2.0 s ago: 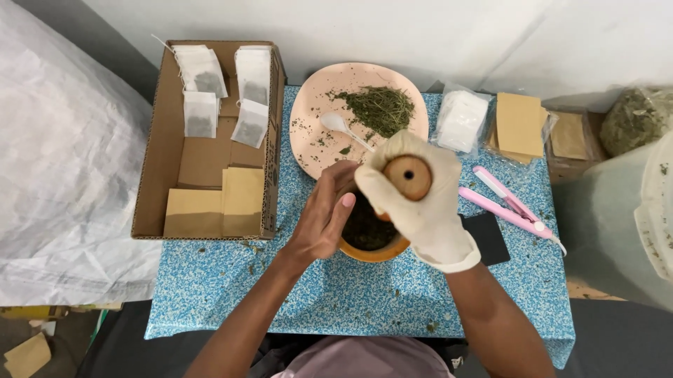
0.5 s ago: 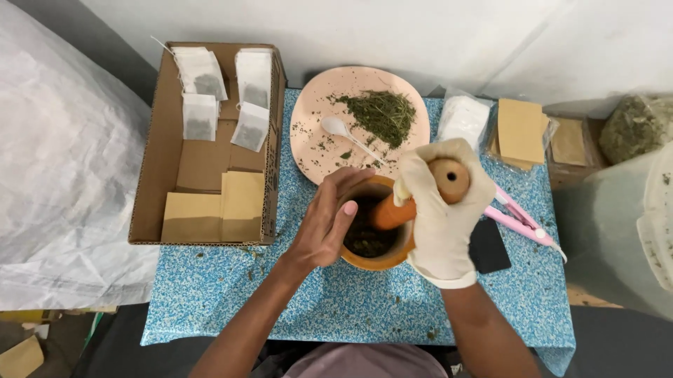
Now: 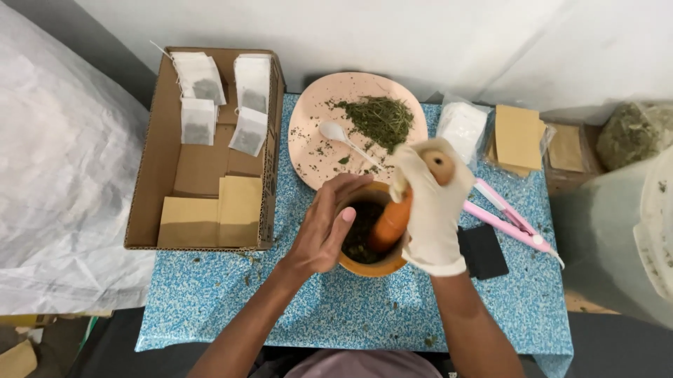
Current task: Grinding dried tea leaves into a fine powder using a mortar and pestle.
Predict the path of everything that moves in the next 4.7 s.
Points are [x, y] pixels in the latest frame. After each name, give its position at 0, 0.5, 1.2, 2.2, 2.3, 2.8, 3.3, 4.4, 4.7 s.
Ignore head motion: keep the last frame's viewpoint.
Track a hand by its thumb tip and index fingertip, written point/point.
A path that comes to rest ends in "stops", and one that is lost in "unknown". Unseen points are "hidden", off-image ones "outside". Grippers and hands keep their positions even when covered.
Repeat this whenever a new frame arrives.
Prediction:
orange wooden pestle: [406, 206] [418, 208] [408, 212] [402, 197] [402, 198] [409, 212] [392, 211] [393, 203] [392, 199]
right hand: [400, 150]/[401, 156] [420, 164]/[422, 178] [412, 172]/[411, 185] [422, 148]/[423, 157] [418, 146]/[419, 157] [413, 168]/[414, 180] [373, 182]/[376, 192] [383, 146]/[379, 154] [397, 140]/[394, 152]

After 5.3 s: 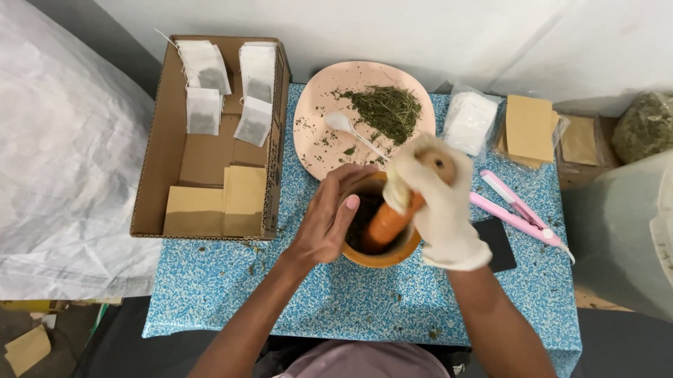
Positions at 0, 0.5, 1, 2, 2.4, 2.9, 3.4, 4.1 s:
orange wooden pestle: [407, 203] [412, 198] [399, 188] [391, 204] [408, 211] [415, 201] [412, 219] [401, 205]
right hand: [393, 159]/[393, 172] [415, 161]/[415, 170] [404, 143]/[400, 151] [372, 168]/[368, 184] [376, 179]/[381, 186] [434, 158]/[432, 168] [427, 181]/[418, 193] [389, 177]/[385, 189]

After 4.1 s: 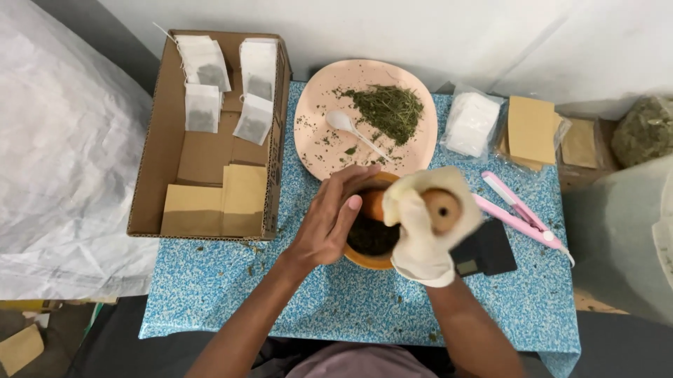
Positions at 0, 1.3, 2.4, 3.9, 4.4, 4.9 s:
orange wooden pestle: [408, 209] [420, 216] [398, 210] [399, 199] [414, 194] [425, 211]
left hand: [355, 196]/[370, 169] [350, 197]/[369, 169] [385, 283]/[361, 171] stops
right hand: [396, 181]/[392, 192] [434, 187]/[425, 201] [358, 212]/[362, 214] [427, 132]/[415, 154] [420, 152]/[409, 168] [396, 186]/[395, 202]

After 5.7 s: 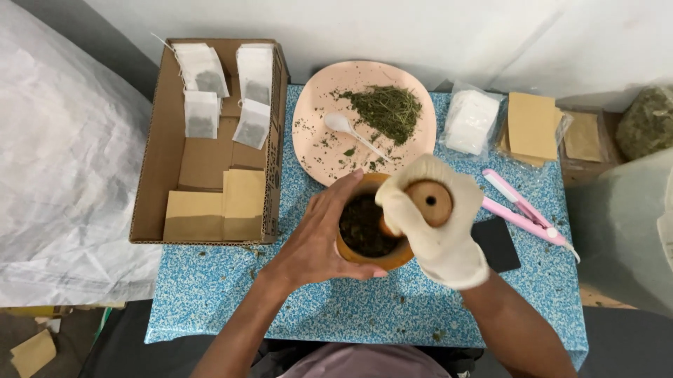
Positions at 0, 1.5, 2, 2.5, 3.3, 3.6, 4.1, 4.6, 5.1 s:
orange wooden pestle: [413, 213] [420, 210] [399, 209] [403, 193] [420, 202] [403, 201] [415, 195] [430, 211] [402, 199]
right hand: [376, 187]/[378, 197] [395, 175]/[393, 192] [391, 157]/[391, 172] [390, 153]/[386, 164] [425, 162]/[418, 173] [427, 142]/[414, 162] [421, 143]/[416, 161] [434, 160]/[425, 180] [426, 128]/[416, 149]

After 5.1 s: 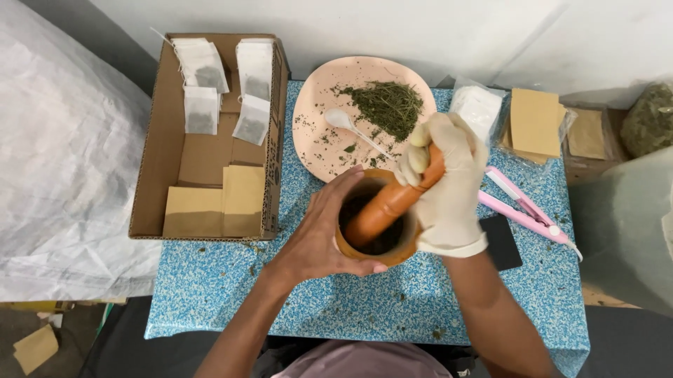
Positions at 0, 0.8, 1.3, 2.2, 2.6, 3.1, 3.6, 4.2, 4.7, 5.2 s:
orange wooden pestle: [403, 193] [401, 212] [394, 191] [391, 187] [406, 207] [396, 198] [421, 189] [419, 208] [403, 192] [423, 213]
right hand: [427, 121]/[417, 142] [368, 190]/[372, 199] [388, 147]/[390, 166] [397, 133]/[400, 151] [372, 188]/[375, 201] [397, 152]/[400, 167] [430, 145]/[427, 158] [414, 156]/[405, 179] [418, 124]/[412, 150] [404, 180]/[404, 197]

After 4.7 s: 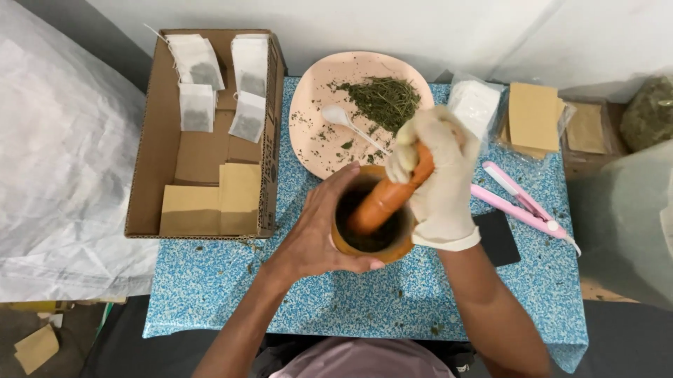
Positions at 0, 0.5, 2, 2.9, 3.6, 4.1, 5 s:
orange wooden pestle: [399, 188] [417, 208] [411, 204] [416, 212] [412, 228] [399, 207] [407, 197]
right hand: [413, 119]/[407, 145] [398, 175]/[399, 193] [388, 181]/[395, 179] [404, 189]/[404, 190] [383, 206]/[385, 210] [379, 179]/[383, 185] [381, 177]/[394, 169]

